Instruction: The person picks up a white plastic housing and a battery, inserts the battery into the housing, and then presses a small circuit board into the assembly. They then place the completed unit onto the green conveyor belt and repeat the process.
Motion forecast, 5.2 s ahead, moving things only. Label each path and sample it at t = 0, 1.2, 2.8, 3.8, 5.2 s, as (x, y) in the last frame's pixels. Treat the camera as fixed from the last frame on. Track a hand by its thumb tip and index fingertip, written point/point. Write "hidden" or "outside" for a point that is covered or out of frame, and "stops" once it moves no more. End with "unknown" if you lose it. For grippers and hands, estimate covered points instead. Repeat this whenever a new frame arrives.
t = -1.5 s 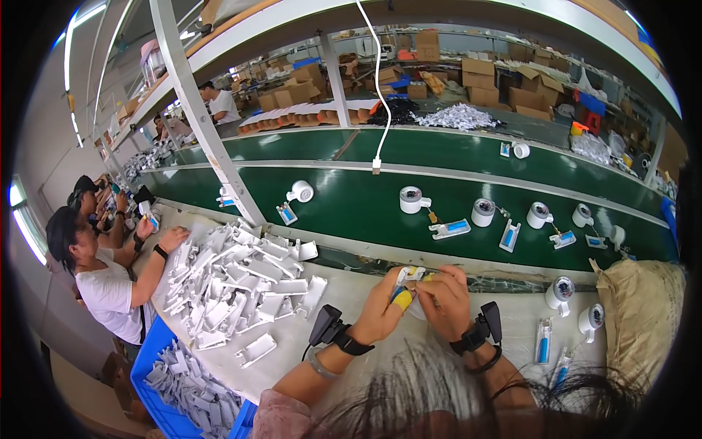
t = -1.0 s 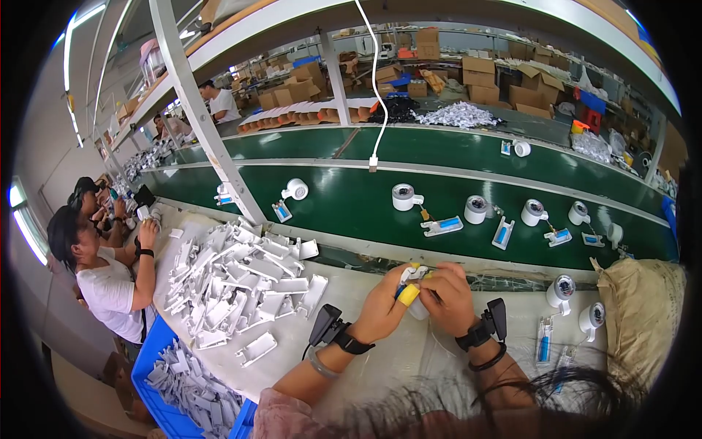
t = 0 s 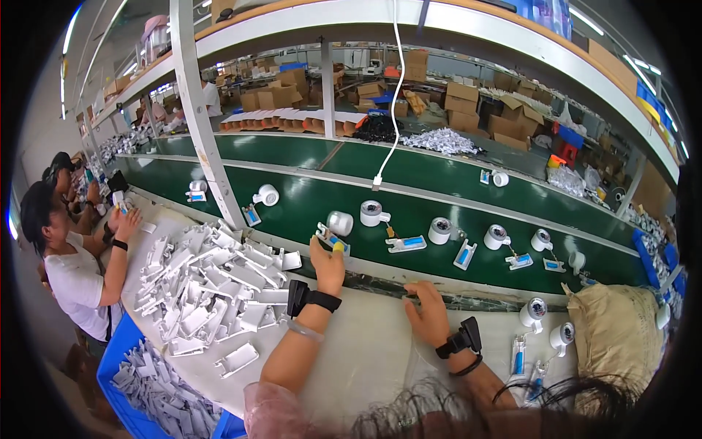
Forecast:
white mini fan assembly with blue battery: (335, 230) (301, 198) stops
white mini fan assembly with blue battery: (385, 224) (375, 244) (403, 281) (411, 278) (415, 273)
left hand: (336, 246)/(322, 235) (382, 265)/(387, 266) (397, 281)/(403, 272) (402, 290)/(408, 267) (398, 279)/(405, 267)
right hand: (408, 299)/(409, 287) (388, 272)/(399, 267) (418, 277)/(419, 269) (415, 287)/(417, 281) (412, 288)/(414, 276)

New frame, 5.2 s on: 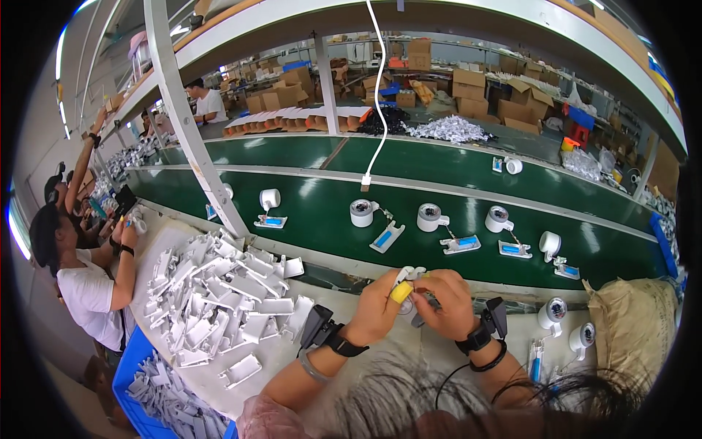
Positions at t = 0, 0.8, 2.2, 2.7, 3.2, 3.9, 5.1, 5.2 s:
white mini fan assembly with blue battery: (410, 288) (244, 202) stops
white mini fan assembly with blue battery: (372, 222) (372, 222) (415, 273) (411, 281) (402, 291) (408, 286) stops
left hand: (401, 286)/(409, 272) (357, 226)/(350, 206) (397, 292)/(397, 265) (396, 285)/(403, 275) (386, 277)/(397, 276) (398, 287)/(405, 267) (403, 295)/(414, 273) (404, 296)/(414, 273)
right hand: (417, 295)/(417, 283) (409, 299)/(408, 285) (413, 306)/(410, 300) (418, 292)/(423, 286) (420, 283)/(423, 276) (420, 289)/(419, 285) stops

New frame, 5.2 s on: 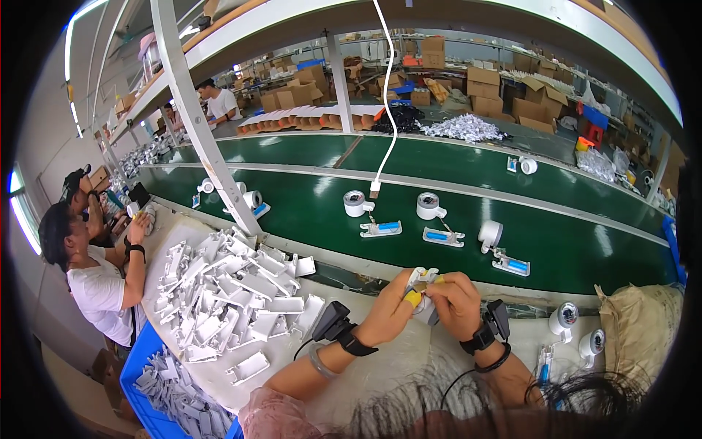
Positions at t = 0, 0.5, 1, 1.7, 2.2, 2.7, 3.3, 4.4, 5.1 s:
white mini fan assembly with blue battery: (421, 290) (422, 291) (422, 291) (422, 293) (422, 295) (422, 296) (418, 292) (504, 240) (495, 240)
white mini fan assembly with blue battery: (366, 212) (366, 212) (366, 212) (366, 212) (366, 212) (366, 212) (366, 212) (302, 200) (425, 270)
left hand: (414, 297)/(425, 275) (411, 300)/(424, 276) (414, 296)/(423, 274) (416, 292)/(425, 273) (422, 290)/(426, 279) (420, 290)/(428, 281) (416, 286)/(424, 278) (318, 218)/(315, 217) (392, 258)/(392, 252)
right hand: (431, 295)/(430, 290) (430, 293)/(432, 290) (431, 293)/(432, 290) (429, 294)/(431, 288) (428, 295)/(430, 289) (428, 295)/(432, 289) (428, 290)/(429, 284) (507, 253)/(519, 235) (414, 303)/(415, 285)

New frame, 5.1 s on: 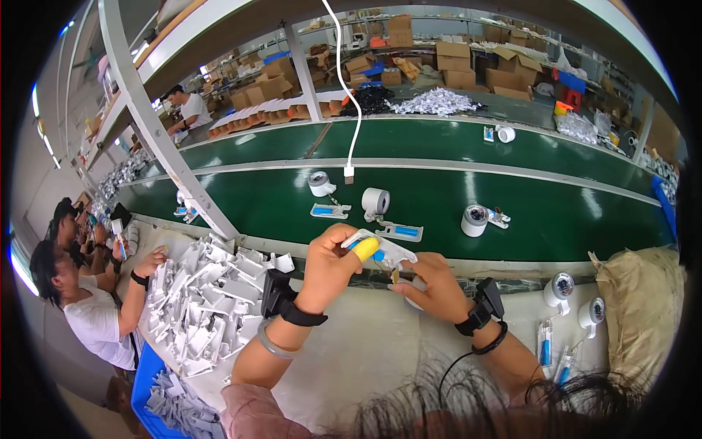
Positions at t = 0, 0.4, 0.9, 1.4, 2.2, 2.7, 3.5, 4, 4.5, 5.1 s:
white mini fan assembly with blue battery: (391, 262) (400, 273) (394, 289) (384, 299) (382, 281) (380, 291) (382, 284) stops
left hand: (368, 246)/(367, 240) (385, 268)/(388, 255) (380, 279)/(380, 255) (387, 284)/(387, 259) (391, 285)/(391, 262) (383, 267)/(393, 264) (388, 285)/(399, 262) (386, 291)/(399, 262) (387, 286)/(401, 266) (382, 286)/(399, 264)
right hand: (399, 289)/(397, 271) (407, 288)/(406, 279) (408, 298)/(402, 288) (406, 308)/(395, 306) (411, 275)/(418, 270) (407, 278)/(415, 272) (407, 284)/(408, 281) stops

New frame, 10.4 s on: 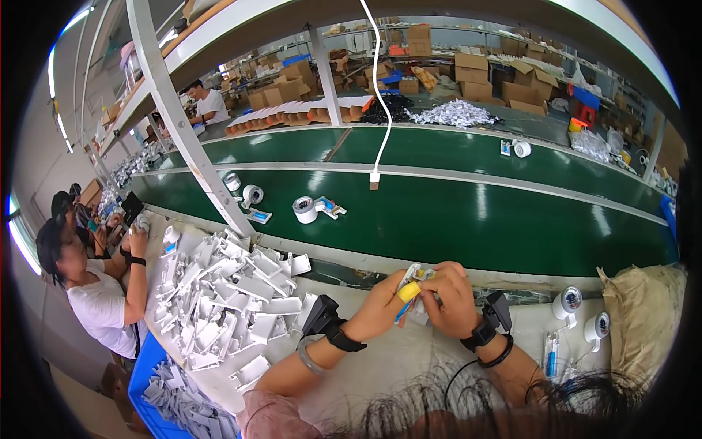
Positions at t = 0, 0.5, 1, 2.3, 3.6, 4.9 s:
white mini fan assembly with blue battery: (415, 290) (414, 292) (413, 294) (408, 285) (413, 213) hidden
left hand: (412, 287)/(420, 284) (409, 287)/(418, 287) (402, 272)/(417, 278) (403, 275)/(405, 270) (198, 215)/(205, 212) (209, 197)/(209, 200)
right hand: (425, 290)/(425, 286) (422, 291)/(423, 287) (430, 274)/(433, 262) (417, 311)/(415, 276) (438, 242)/(441, 230) (161, 121)/(167, 117)

